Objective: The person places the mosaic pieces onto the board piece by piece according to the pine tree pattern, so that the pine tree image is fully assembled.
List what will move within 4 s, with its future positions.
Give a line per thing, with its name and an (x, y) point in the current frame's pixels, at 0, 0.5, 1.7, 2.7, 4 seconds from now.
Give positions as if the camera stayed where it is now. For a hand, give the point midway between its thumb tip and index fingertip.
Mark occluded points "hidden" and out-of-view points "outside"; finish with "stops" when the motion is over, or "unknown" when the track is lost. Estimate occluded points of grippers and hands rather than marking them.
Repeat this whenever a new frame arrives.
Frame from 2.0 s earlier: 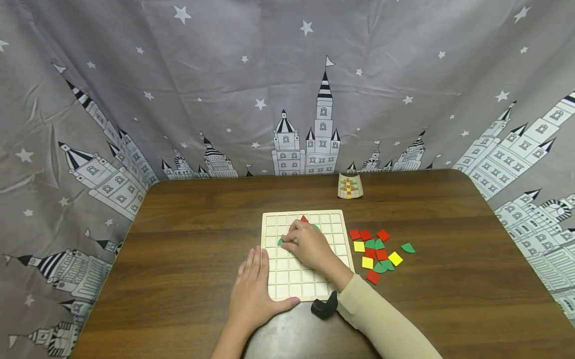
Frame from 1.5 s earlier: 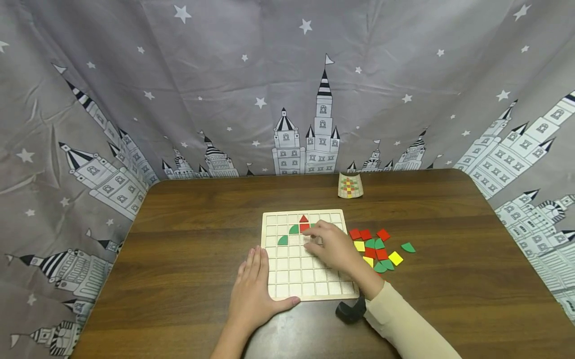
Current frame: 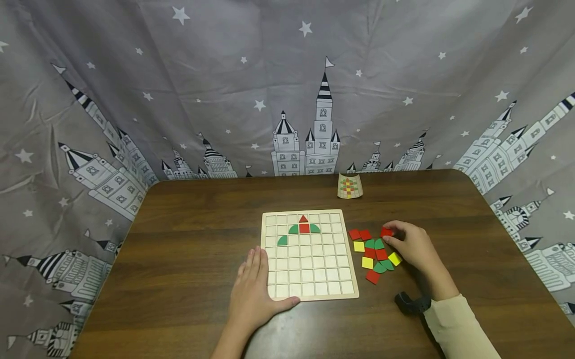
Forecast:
red square tile: (386, 232) (362, 223) (293, 239) stops
right hand: (372, 232) (348, 222) (280, 239) (280, 238) (287, 241)

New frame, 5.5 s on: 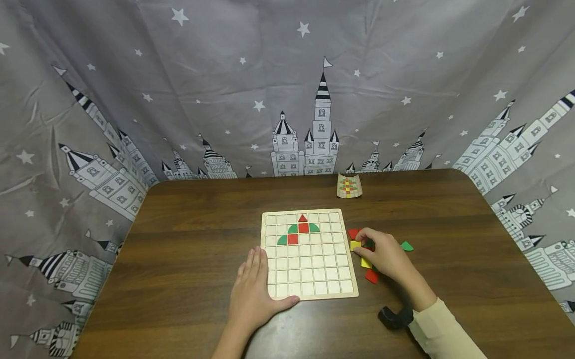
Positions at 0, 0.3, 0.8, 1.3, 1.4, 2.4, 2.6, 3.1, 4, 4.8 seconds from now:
yellow square tile: (356, 245) (350, 238) (315, 235) (304, 238) stops
right hand: (344, 246) (339, 239) (305, 236) (294, 238) (294, 238) (292, 238) (292, 238) (293, 240) (331, 232) (343, 236)

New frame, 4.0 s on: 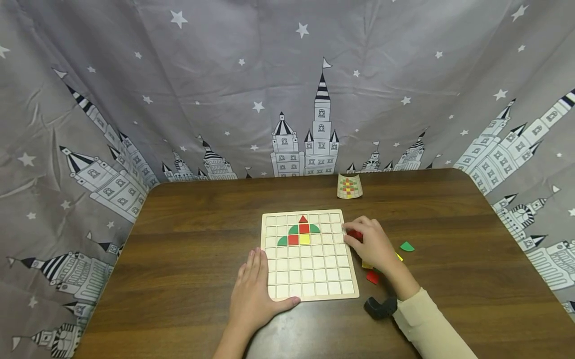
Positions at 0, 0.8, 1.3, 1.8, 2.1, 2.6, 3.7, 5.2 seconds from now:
red square tile: (355, 234) (356, 236) (353, 235) (342, 229) (324, 233) (316, 238) stops
right hand: (331, 232) (343, 236) (342, 235) (332, 228) (314, 233) (306, 238) (304, 240) (342, 234)

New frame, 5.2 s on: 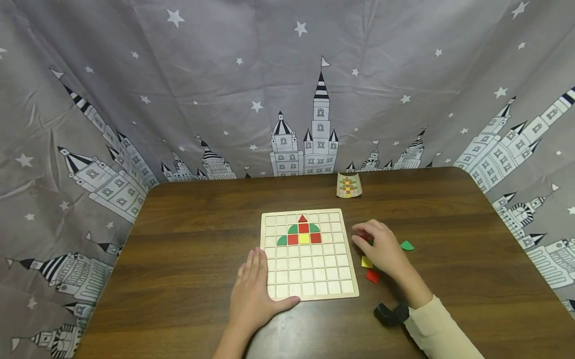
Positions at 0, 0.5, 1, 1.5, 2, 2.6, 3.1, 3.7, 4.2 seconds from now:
green quarter-circle tile: (406, 245) (406, 245) (407, 244) (405, 240) (405, 240) (386, 228) (334, 230) (326, 234) (327, 235)
right hand: (342, 234) (390, 238) (390, 244) (392, 237) (391, 239) (371, 227) (319, 230) (310, 235) (311, 236)

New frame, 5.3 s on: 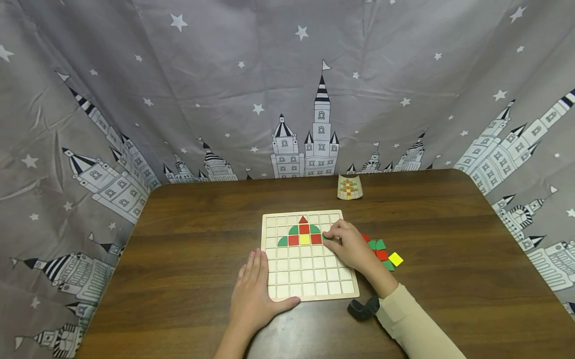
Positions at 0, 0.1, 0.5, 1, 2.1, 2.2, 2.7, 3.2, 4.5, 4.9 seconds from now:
green quarter-circle tile: (373, 244) (373, 244) (373, 244) (373, 244) (371, 243) (374, 243) (375, 241) (373, 242) (295, 249) (295, 250)
right hand: (311, 238) (312, 239) (322, 238) (367, 240) (361, 240) (362, 238) (363, 241) (361, 242) (282, 250) (281, 250)

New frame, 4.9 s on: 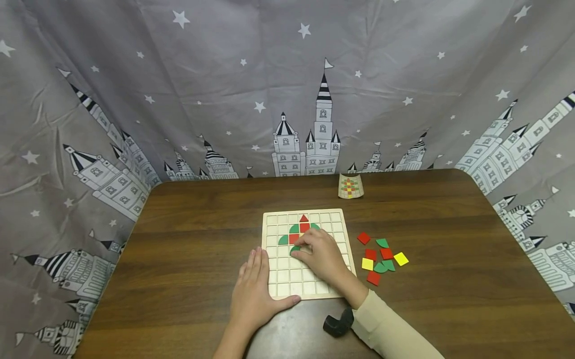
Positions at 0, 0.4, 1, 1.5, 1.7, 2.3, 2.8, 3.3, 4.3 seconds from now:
red square tile: (364, 238) (364, 238) (364, 238) (364, 238) (364, 238) (364, 238) (363, 236) (348, 234) (306, 249)
right hand: (282, 249) (282, 250) (282, 250) (283, 252) (287, 254) (351, 235) (352, 238) (337, 234) (296, 248)

